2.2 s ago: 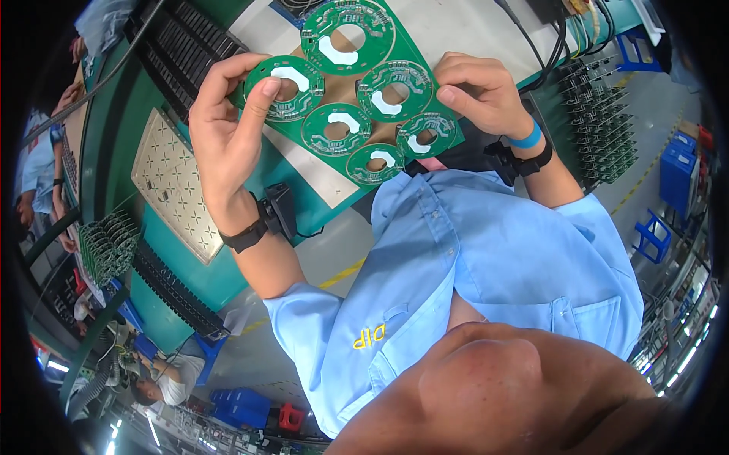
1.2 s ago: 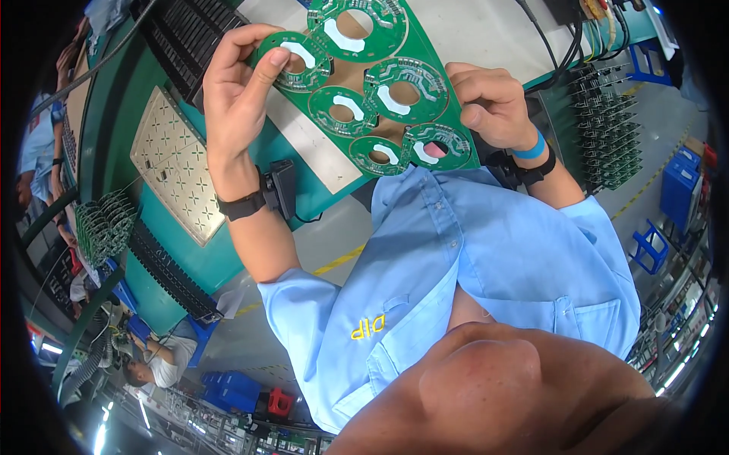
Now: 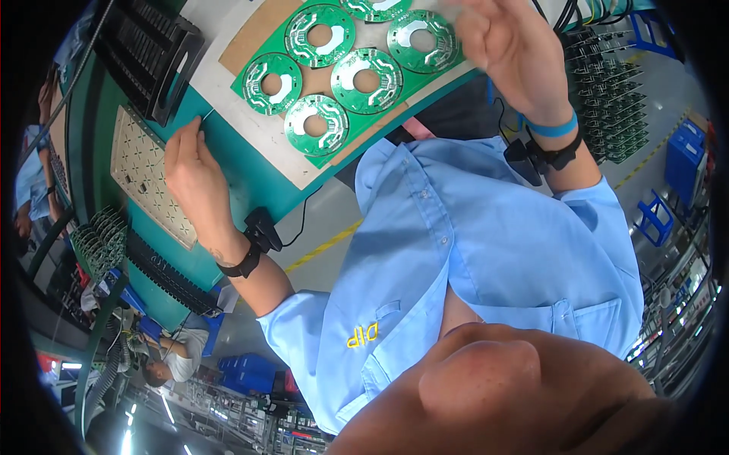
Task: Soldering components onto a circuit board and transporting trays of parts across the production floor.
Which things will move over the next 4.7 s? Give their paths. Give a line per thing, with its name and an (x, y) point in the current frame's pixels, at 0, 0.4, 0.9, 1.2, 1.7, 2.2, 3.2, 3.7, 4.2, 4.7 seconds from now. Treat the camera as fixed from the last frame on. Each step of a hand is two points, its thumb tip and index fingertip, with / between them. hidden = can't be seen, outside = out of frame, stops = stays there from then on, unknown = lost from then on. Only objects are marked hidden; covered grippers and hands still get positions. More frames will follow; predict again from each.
blue-handled soldering iron: hidden hidden (478, 72) (472, 73) (468, 77) (490, 42) hidden hidden hidden hidden
thin silver solder wire: (205, 118) (195, 153) (209, 114) (210, 110) (208, 112) (193, 169) hidden hidden hidden hidden
left hand: (196, 140)/(195, 114) (270, 103)/(265, 96) (327, 67)/(325, 60) (331, 68)/(331, 59) (333, 74)/(336, 60) (293, 97)/(290, 91) (246, 146)/(243, 148) (253, 147)/(248, 148) (258, 140)/(253, 143) (260, 145)/(253, 146)
right hand: (481, 4)/(435, 4) outside (537, 92)/(510, 71) (527, 86)/(499, 64) (518, 91)/(492, 68) (545, 64)/(519, 44) outside (448, 24)/outside (432, 39)/(421, 22) (436, 42)/(425, 28)

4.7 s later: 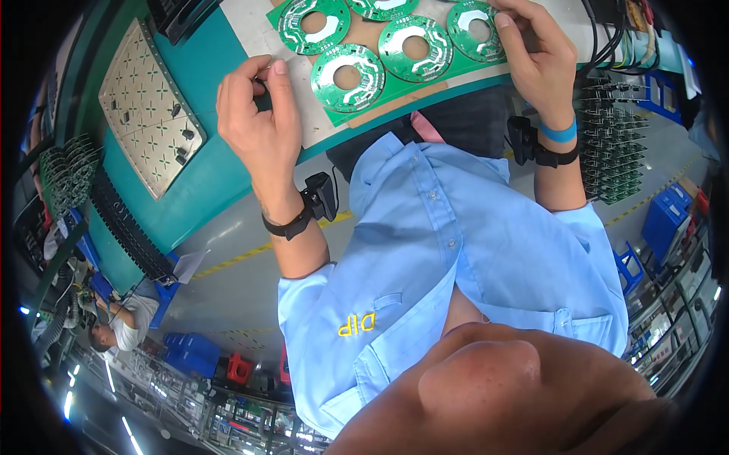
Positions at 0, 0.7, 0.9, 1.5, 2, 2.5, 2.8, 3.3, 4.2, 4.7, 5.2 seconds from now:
green six-ring circuit board panel: (399, 23) (399, 23) (399, 23) (399, 23) (399, 23) (399, 23) (401, 21) (409, 32) (421, 81) (410, 68) (407, 63)
left hand: (282, 63)/(272, 64) (325, 33)/(299, 17) (315, 40)/(285, 26) (285, 88)/(250, 79) (297, 118)/(260, 102) (313, 83)/(271, 44) (313, 69)/(279, 31) (265, 106)/(206, 85) (294, 147)/(294, 136) (279, 131)/(266, 116) (264, 127)/(252, 108)
right hand: (505, 19)/(499, 4) (605, 50)/(608, 33) unknown

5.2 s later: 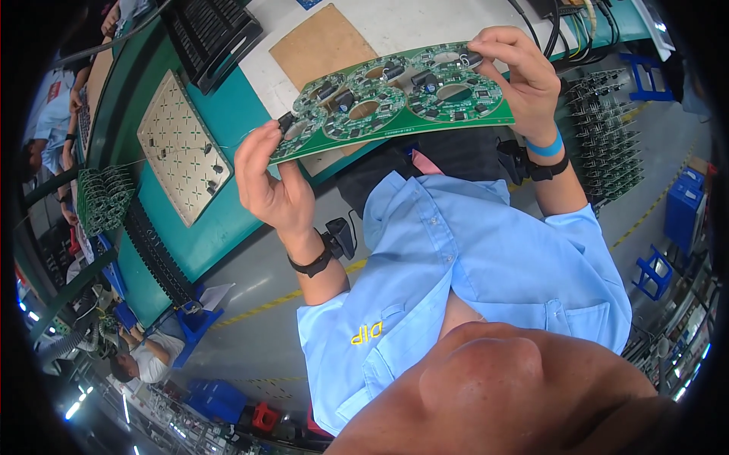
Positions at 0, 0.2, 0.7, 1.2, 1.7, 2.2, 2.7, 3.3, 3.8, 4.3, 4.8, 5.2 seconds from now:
green six-ring circuit board panel: (383, 98) (388, 93) (395, 87) (536, 44) (609, 192) (607, 190) (608, 187) (608, 187) (608, 185) (607, 188) (609, 181) (606, 181)
left hand: (280, 147)/(272, 131) (287, 143)/(281, 126) (301, 126)/(300, 123) (549, 99)/(570, 96) (462, 51)/(432, 27) (470, 58)/(447, 42) (468, 59)/(446, 44) (470, 63)/(451, 48) (472, 63)/(451, 48) (477, 62)/(456, 47) (477, 65)/(455, 49) (485, 69)/(463, 53)
right hand: (475, 65)/(470, 44) (482, 66)/(477, 46) (557, 89)/(561, 58) (629, 141)/(638, 129) (633, 210)/(627, 210) (630, 203)/(623, 199) (633, 194)/(621, 196) (636, 201)/(625, 203) (638, 196)/(627, 199) (629, 196)/(618, 193) (635, 195)/(622, 196) (630, 202)/(620, 198)

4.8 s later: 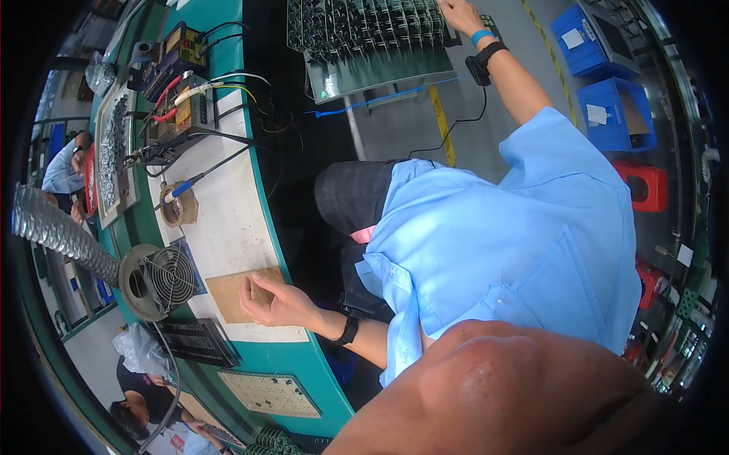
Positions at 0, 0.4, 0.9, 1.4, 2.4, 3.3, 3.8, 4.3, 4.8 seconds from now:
left hand: (252, 276)/(246, 280) (254, 273)/(247, 277) (254, 269)/(245, 277) (269, 261)/(252, 276) (270, 252)/(254, 268) (264, 282)/(252, 294) (289, 316)/(276, 324) (347, 384)/(338, 393) (343, 415)/(338, 425)
right hand: outside/(444, 15) (450, 6)/(448, 17) (449, 43)/(448, 53) (407, 86)/(406, 98) (410, 92)/(413, 105) (369, 127)/(375, 135) (350, 192)/(363, 191) (373, 340)/(371, 336) (376, 400)/(370, 399)

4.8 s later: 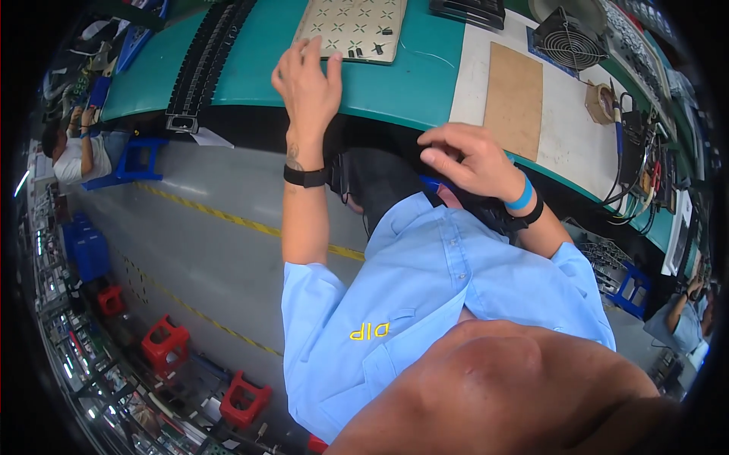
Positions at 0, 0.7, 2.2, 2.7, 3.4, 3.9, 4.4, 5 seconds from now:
beige perforated metal tray: (353, 23) (345, 6) outside outside outside outside outside (243, 74)
left hand: (336, 58)/(316, 39) (288, 9)/(277, 17) outside outside outside outside (305, 4)/(291, 4) (215, 157)/(215, 139)
right hand: (430, 158)/(426, 146) (434, 138)/(432, 124) (451, 141)/(448, 132) (386, 16)/(387, 10) (400, 8)/(402, 2) (412, 1)/outside (454, 7)/outside (435, 84)/(436, 78)

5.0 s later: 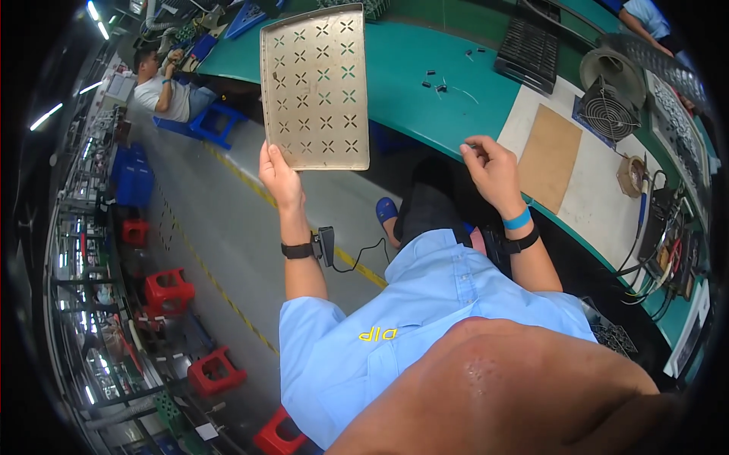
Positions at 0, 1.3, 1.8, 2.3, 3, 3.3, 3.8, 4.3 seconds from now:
beige perforated metal tray: (314, 89) (295, 63) (306, 32) outside outside outside stops
left hand: (271, 144)/(277, 131) (273, 103)/(282, 95) (285, 63)/(294, 56) outside outside (374, 20)/(382, 22) (302, 107)/(307, 107) (230, 96)/(234, 99)
right hand: (465, 148)/(469, 143) (466, 146)/(468, 138) (464, 148)/(467, 142) (465, 145)/(469, 138) (453, 146)/(456, 144) (437, 163)/(451, 165) (434, 147)/(462, 153) (434, 134)/(457, 138)

